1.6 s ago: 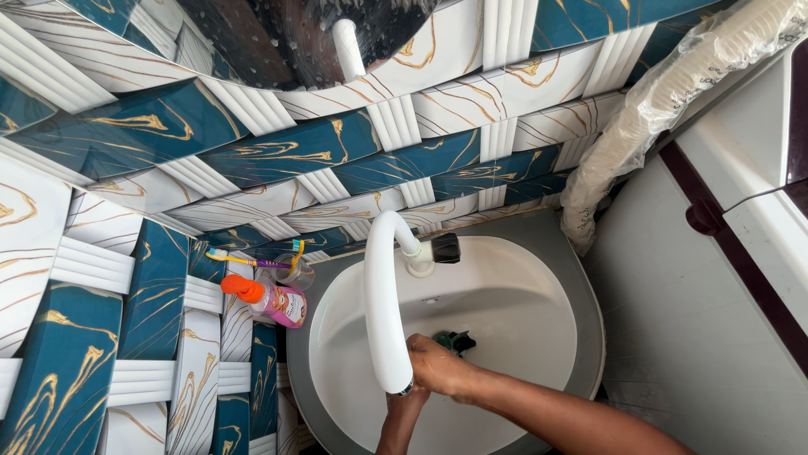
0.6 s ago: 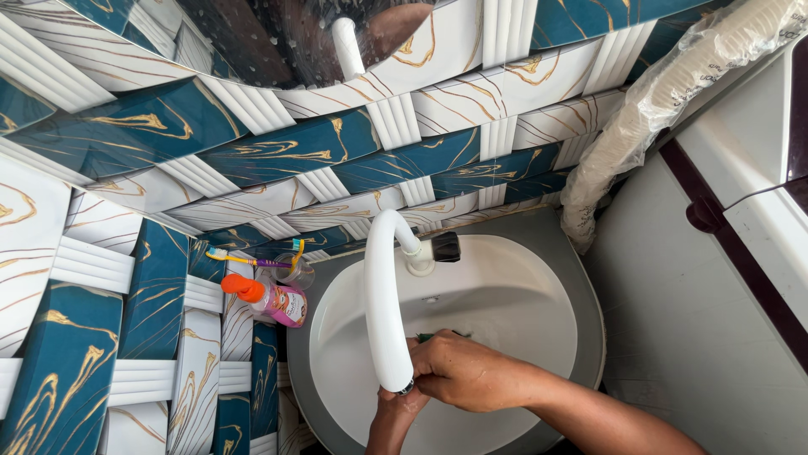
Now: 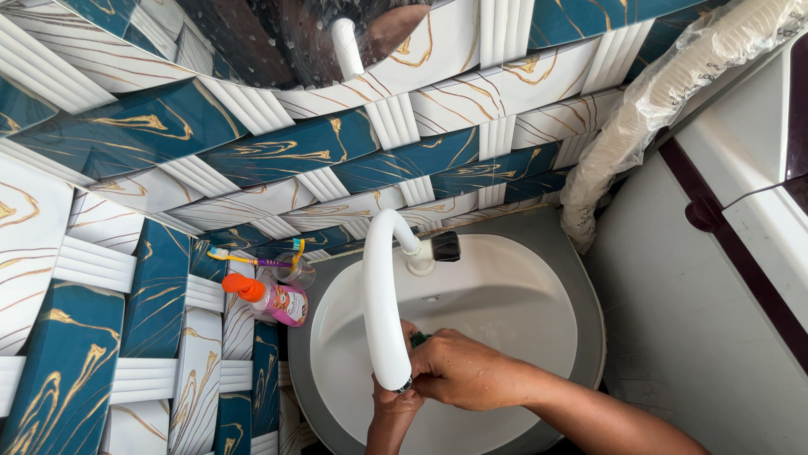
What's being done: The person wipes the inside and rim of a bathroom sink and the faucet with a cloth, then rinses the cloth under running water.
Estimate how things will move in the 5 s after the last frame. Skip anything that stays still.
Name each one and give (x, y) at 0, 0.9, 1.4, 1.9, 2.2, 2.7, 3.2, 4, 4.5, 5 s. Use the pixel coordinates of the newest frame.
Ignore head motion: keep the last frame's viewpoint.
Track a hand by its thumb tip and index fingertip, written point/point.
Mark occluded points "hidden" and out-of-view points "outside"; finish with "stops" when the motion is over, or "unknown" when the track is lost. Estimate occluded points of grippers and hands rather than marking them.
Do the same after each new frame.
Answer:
dark green cloth: (420, 340) (415, 342) (428, 388) (434, 335) (437, 342) (425, 335) (430, 337) (428, 337) (433, 345) (438, 354)
left hand: (410, 371)/(410, 339) (423, 354)/(423, 335) (429, 377)/(422, 367) (423, 356)/(422, 380) (409, 352)/(406, 341) (423, 360)/(417, 350) (428, 373)/(418, 367) (425, 376)/(418, 358) (430, 378)/(424, 378) (442, 357)/(429, 350)
right hand: (412, 392)/(388, 396) (412, 383)/(390, 388) (408, 385)/(392, 391) (407, 384)/(376, 389) (376, 385)/(388, 387) (411, 383)/(402, 385) (416, 385)/(406, 389) (413, 380)/(395, 378) (417, 379)/(397, 378) (444, 316)/(429, 309)

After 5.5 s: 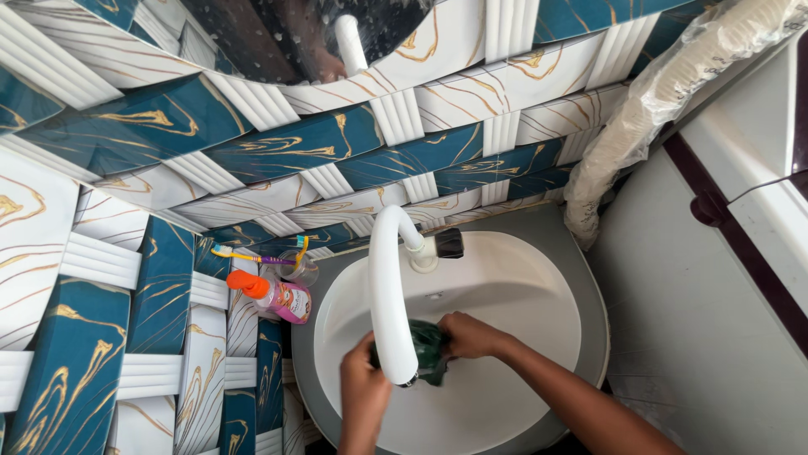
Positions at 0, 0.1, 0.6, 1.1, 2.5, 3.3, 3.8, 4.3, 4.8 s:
dark green cloth: (424, 350) (422, 342) (425, 365) (436, 391) (422, 376) (432, 376) (431, 369) (442, 371) (425, 376)
left hand: (401, 349)/(400, 331) (385, 345)/(385, 349) (424, 387)/(405, 356) (436, 378)/(427, 364) (424, 368)/(408, 342) (409, 359)/(402, 348) (429, 386)/(409, 370) (405, 360)/(401, 364) (450, 390)/(434, 355)
right hand: (441, 360)/(441, 351) (441, 358)/(440, 349) (435, 387)/(433, 375) (425, 370)/(412, 353) (426, 365)/(409, 348) (414, 350)/(406, 338) (426, 354)/(418, 349) (409, 335)/(398, 316) (406, 361)/(382, 347)

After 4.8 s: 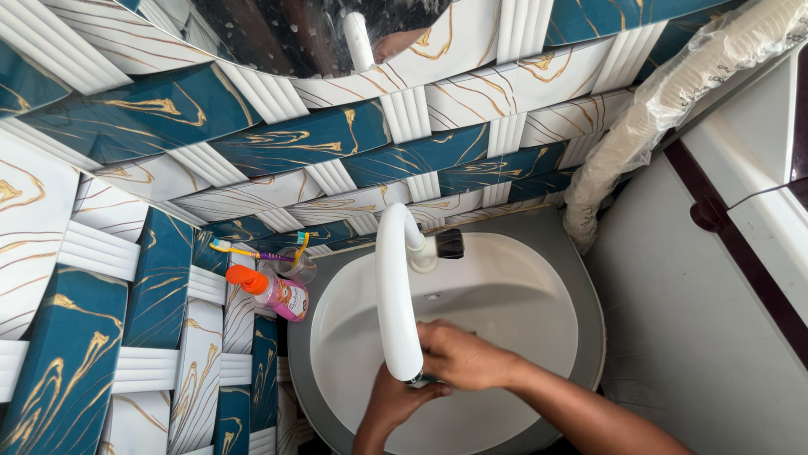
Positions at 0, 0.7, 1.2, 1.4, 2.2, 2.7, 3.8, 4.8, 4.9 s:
dark green cloth: (428, 377) (427, 381) (430, 380) (431, 361) (433, 379) (438, 396) (430, 346) (437, 365) (439, 362)
left hand: (452, 391)/(436, 356) (450, 382)/(440, 358) (463, 393)/(453, 379) (423, 359)/(416, 351) (436, 369)/(431, 367) (439, 376)/(432, 373) (439, 359)/(421, 329) (426, 380)/(419, 361) (425, 381)/(421, 346)
right hand: (411, 361)/(387, 346) (414, 365)/(400, 355) (407, 350)/(394, 340) (439, 329)/(428, 323) (420, 367)/(410, 368) (421, 381)/(402, 382) (424, 379)/(413, 382) (447, 346)/(426, 343) (450, 342)/(432, 339)

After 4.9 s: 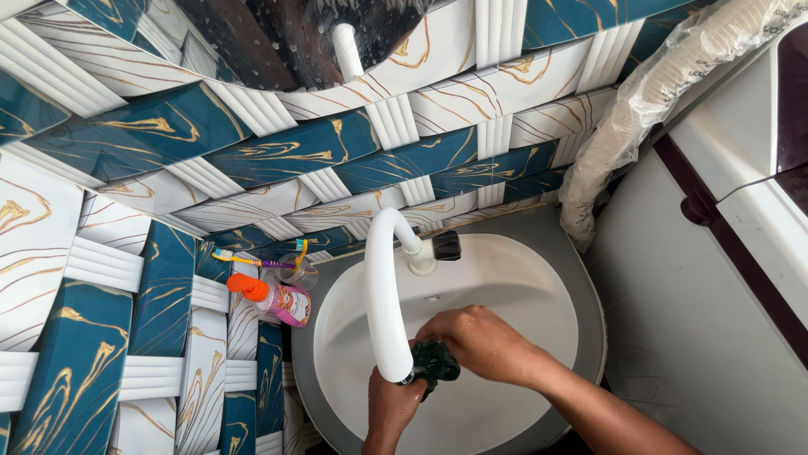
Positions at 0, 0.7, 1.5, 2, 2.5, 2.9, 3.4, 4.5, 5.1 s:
dark green cloth: (433, 363) (438, 363) (435, 361) (434, 366) (435, 364) (434, 364) (431, 363) (422, 358) (426, 347)
left hand: (421, 382)/(417, 347) (428, 381)/(426, 346) (419, 385)/(419, 352) (425, 384)/(424, 352) (426, 384)/(422, 349) (424, 384)/(421, 350) (415, 382)/(409, 374) (409, 369)/(396, 343) (417, 364)/(402, 345)
right hand: (442, 343)/(424, 340) (454, 274)/(448, 232) (450, 258)/(443, 240) (436, 265)/(441, 237) (430, 245)/(446, 247) (427, 234)/(439, 248) (435, 226)/(443, 242) (442, 223)/(442, 230) (433, 382)/(425, 295)

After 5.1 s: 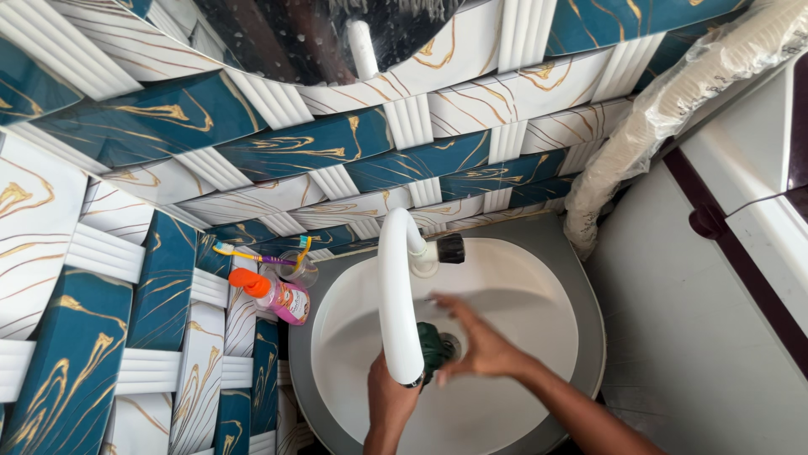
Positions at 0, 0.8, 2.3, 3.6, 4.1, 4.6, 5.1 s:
dark green cloth: (432, 349) (439, 329) (441, 410) (432, 378) stops
left hand: (422, 366)/(407, 346) (405, 363)/(448, 380) (450, 389)/(442, 368) (403, 347)/(417, 343) (437, 352)/(435, 331) (418, 352)/(427, 361) (414, 355)/(416, 352)
right hand: (439, 384)/(433, 296) (435, 331)/(430, 293) (420, 368)/(409, 369) (427, 408)/(426, 382) (415, 404)/(416, 382) (421, 389)/(428, 355) (427, 383)/(426, 362)

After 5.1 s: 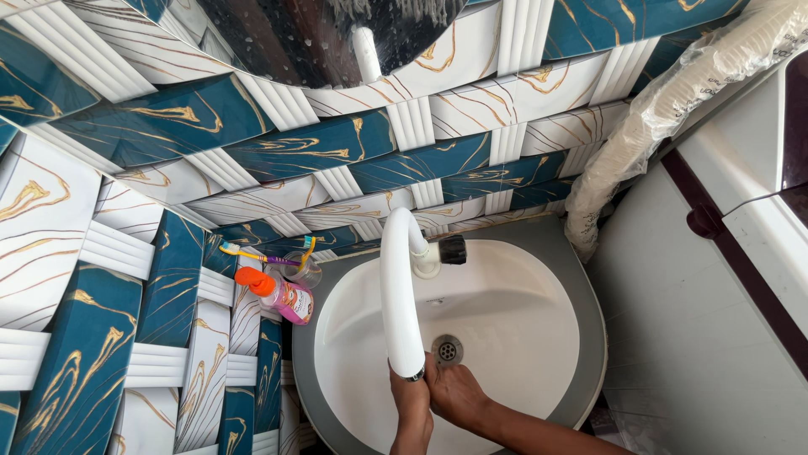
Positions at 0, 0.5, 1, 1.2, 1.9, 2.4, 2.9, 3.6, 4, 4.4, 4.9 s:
dark green cloth: (428, 377) (427, 382) (448, 380) (452, 404) hidden hidden hidden (449, 383) (445, 389) (442, 397) (446, 406)
left hand: (415, 357)/(417, 354) (413, 355)/(418, 356) (419, 377)/(443, 338) (431, 398)/(450, 367) (428, 360)/(420, 356) (437, 372)/(431, 363) (442, 382)/(430, 378) (435, 385)/(447, 346) (430, 386)/(434, 375) (434, 401)/(430, 393) (443, 419)/(435, 401)
right hand: (428, 386)/(427, 364) (416, 412)/(416, 382) (429, 382)/(437, 388) (443, 435)/(449, 419) (439, 349)/(425, 329) (441, 338)/(440, 339) (435, 351)/(440, 348) (439, 407)/(444, 401) (443, 423)/(449, 407) (452, 423)/(455, 409) (450, 437)/(456, 424)

